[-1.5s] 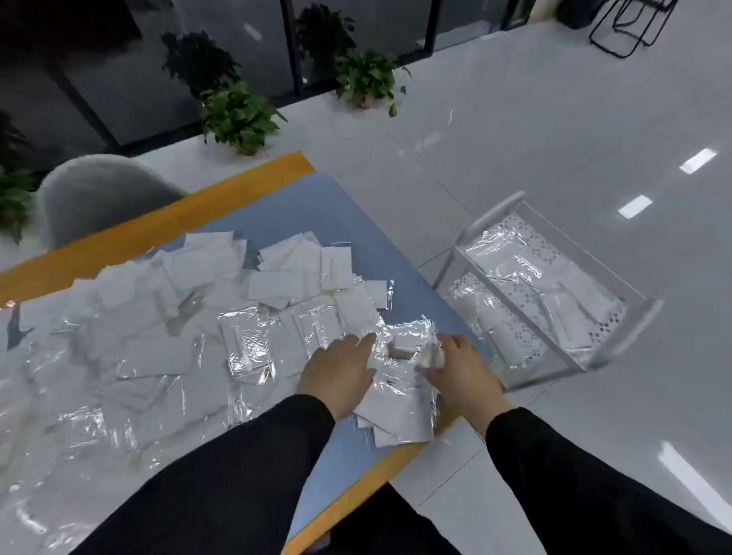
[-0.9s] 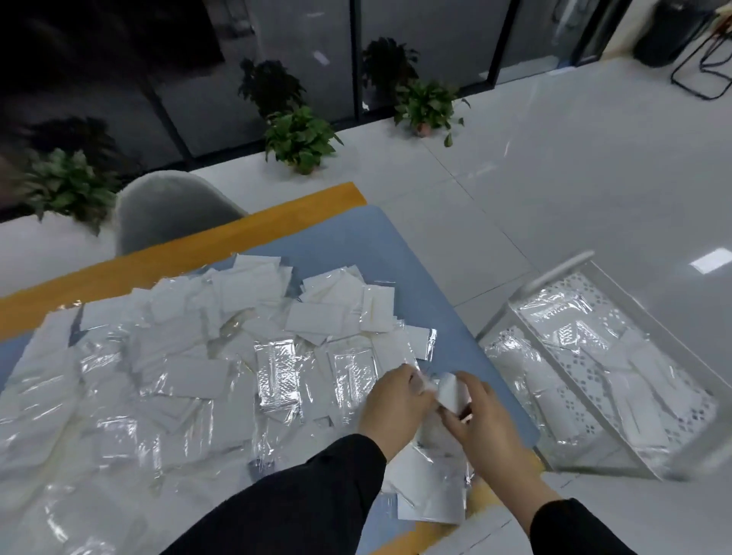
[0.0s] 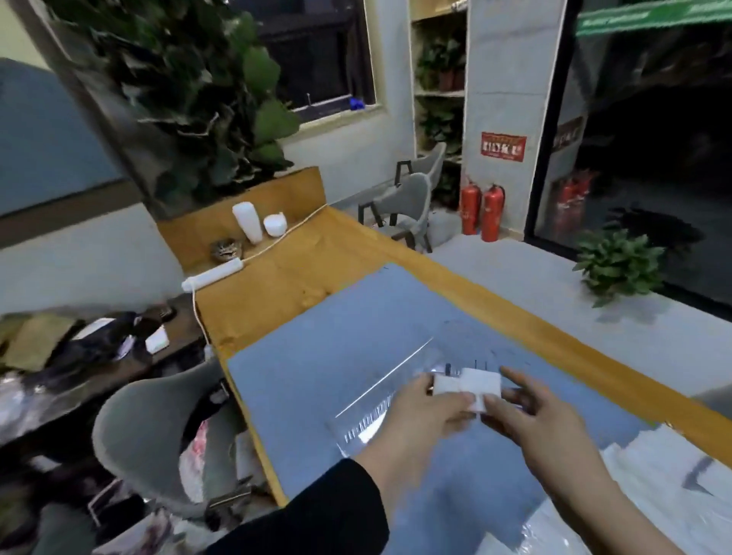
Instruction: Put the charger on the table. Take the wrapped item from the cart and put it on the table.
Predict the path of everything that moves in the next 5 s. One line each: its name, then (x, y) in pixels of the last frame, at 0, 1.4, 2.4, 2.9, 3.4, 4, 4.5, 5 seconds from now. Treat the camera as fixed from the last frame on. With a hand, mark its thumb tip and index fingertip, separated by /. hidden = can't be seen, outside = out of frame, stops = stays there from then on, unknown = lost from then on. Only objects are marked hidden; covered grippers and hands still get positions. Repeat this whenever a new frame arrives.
white cube charger: (482, 387) (269, 288) hidden hidden hidden hidden hidden hidden
small white charger: (447, 386) (257, 292) hidden hidden hidden hidden hidden hidden
left hand: (470, 403)/(464, 391) (260, 285)/(255, 297) outside outside outside unknown
right hand: (487, 402)/(492, 371) (274, 291)/(276, 291) outside outside unknown

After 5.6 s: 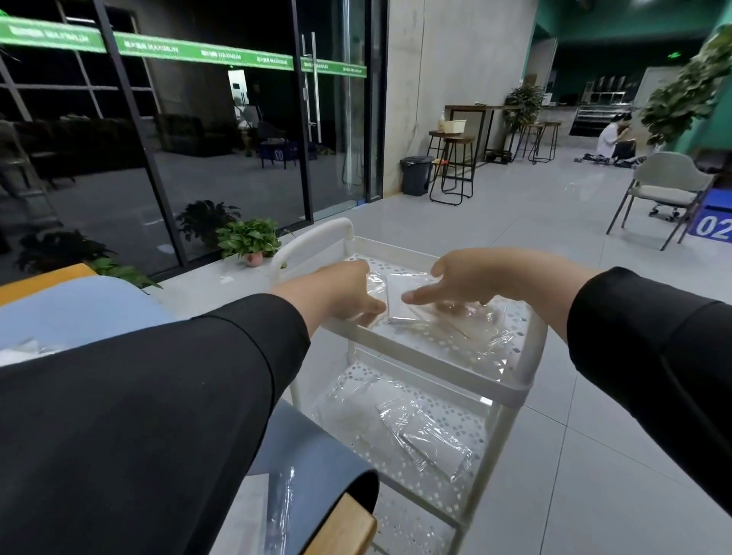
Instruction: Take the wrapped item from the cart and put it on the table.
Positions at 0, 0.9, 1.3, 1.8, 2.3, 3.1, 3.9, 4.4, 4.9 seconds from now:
white tiered rolling cart: (406, 383) (406, 383) (406, 383) (406, 383) (406, 383) (406, 383) (432, 413) (505, 433) (505, 399)
large bunch of wrapped napkin packets: (417, 303) (413, 287) (408, 259) (137, 286) outside hidden hidden hidden hidden
left hand: (384, 303)/(365, 272) (391, 263)/(389, 272) (403, 205)/(381, 220) outside/(12, 288) unknown
right hand: (401, 298)/(441, 294) (416, 293)/(446, 287) (408, 254)/(416, 249) (39, 293)/(33, 291) unknown

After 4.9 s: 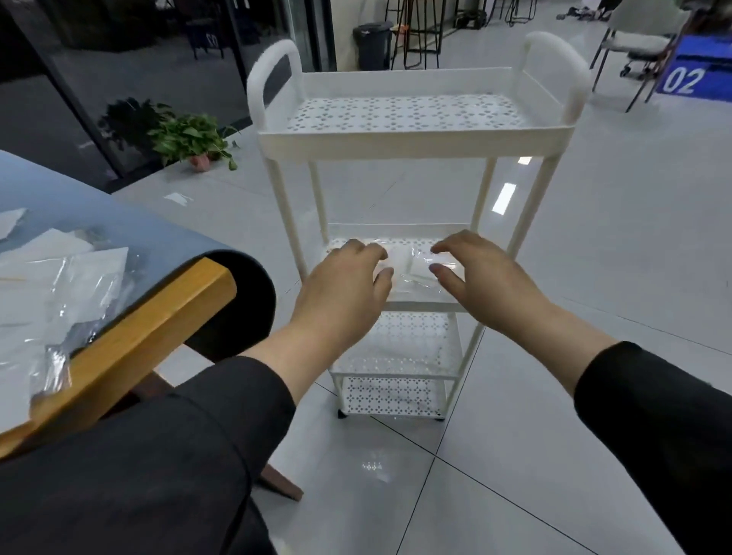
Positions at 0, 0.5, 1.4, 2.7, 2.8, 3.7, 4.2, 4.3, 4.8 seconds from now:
small bunch of wrapped napkin packets: (412, 266) (412, 266) (389, 260) (381, 233) (372, 234) (344, 227) stops
left hand: (386, 264)/(382, 251) (386, 267)/(374, 244) (364, 246)/(369, 257) (376, 233)/(371, 251) (384, 230)/(386, 250) (342, 246)/(341, 251) (351, 251)/(355, 256) (355, 247)/(359, 249) (347, 252)/(352, 253)
right hand: (435, 261)/(434, 248) (386, 286)/(422, 255) (403, 262)/(421, 245) (402, 230)/(400, 228) (393, 228)/(388, 236) (382, 280)/(405, 259) (395, 271)/(405, 243) (382, 262)/(406, 245) (367, 281)/(391, 252)

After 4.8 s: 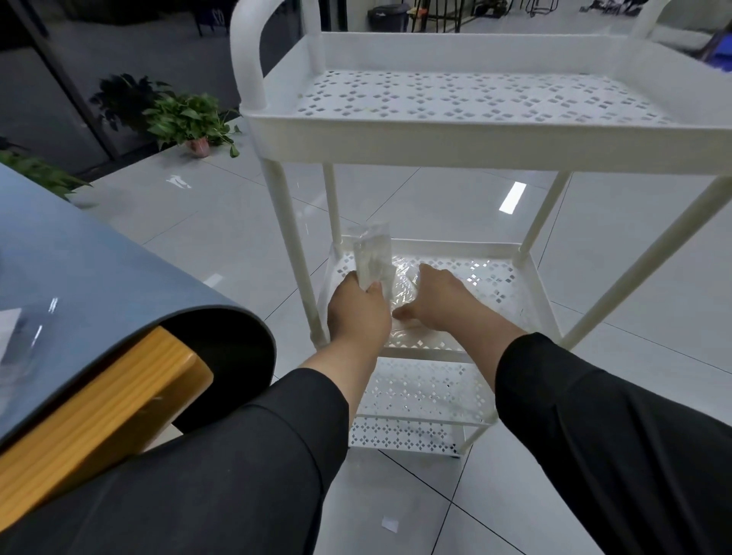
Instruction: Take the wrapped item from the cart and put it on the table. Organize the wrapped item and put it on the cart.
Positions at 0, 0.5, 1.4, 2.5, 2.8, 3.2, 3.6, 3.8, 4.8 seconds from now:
small bunch of wrapped napkin packets: (374, 261) (378, 262) (397, 285) (377, 256) (429, 276) (428, 324) hidden hidden hidden
left hand: (371, 279)/(375, 279) (374, 277)/(379, 279) (410, 262)/(388, 286) (386, 278)/(362, 259) (421, 269)/(418, 279) (435, 324)/(447, 324) unknown
right hand: (392, 314)/(421, 275) (396, 298)/(404, 259) (424, 279)/(412, 277) (457, 257)/(469, 236) (461, 282)/(446, 285) (448, 374)/(428, 327) unknown

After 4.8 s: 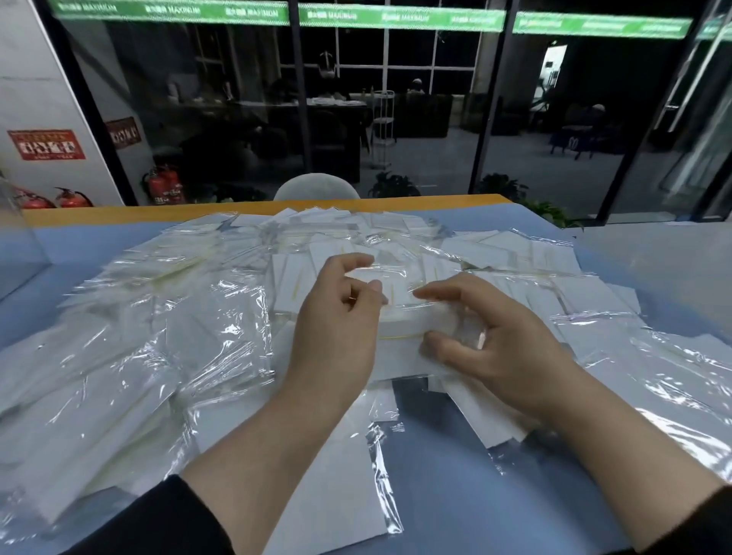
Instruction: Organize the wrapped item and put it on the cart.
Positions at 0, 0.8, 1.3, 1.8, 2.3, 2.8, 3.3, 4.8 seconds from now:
small bunch of wrapped napkin packets: (406, 326) (411, 273) (483, 267) outside outside outside outside outside
left hand: (374, 276)/(383, 269) (392, 287)/(394, 285) (434, 292)/(449, 290) outside outside outside outside outside
right hand: (427, 341)/(416, 296) (436, 269)/(449, 232) (503, 281)/(493, 265) outside outside outside outside outside

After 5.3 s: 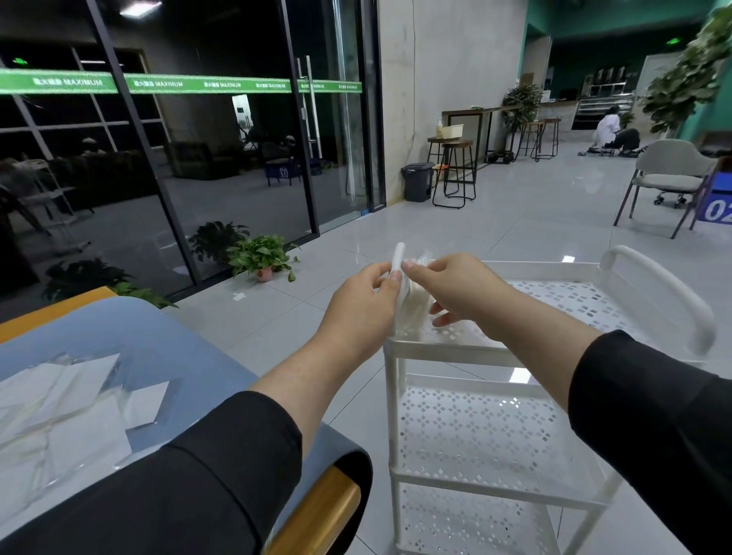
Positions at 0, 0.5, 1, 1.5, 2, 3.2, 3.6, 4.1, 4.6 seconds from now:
small bunch of wrapped napkin packets: (414, 298) (417, 292) (409, 301) (412, 296) (417, 295) (393, 311) stops
left hand: (396, 266)/(399, 258) (395, 274)/(394, 259) (394, 272)/(405, 271) (395, 274)/(397, 258) (394, 266)/(389, 254) outside outside outside outside
right hand: (403, 261)/(418, 293) (422, 282)/(429, 287) (407, 257)/(414, 284) (412, 276)/(413, 272) (428, 266)/(422, 269) outside outside outside outside

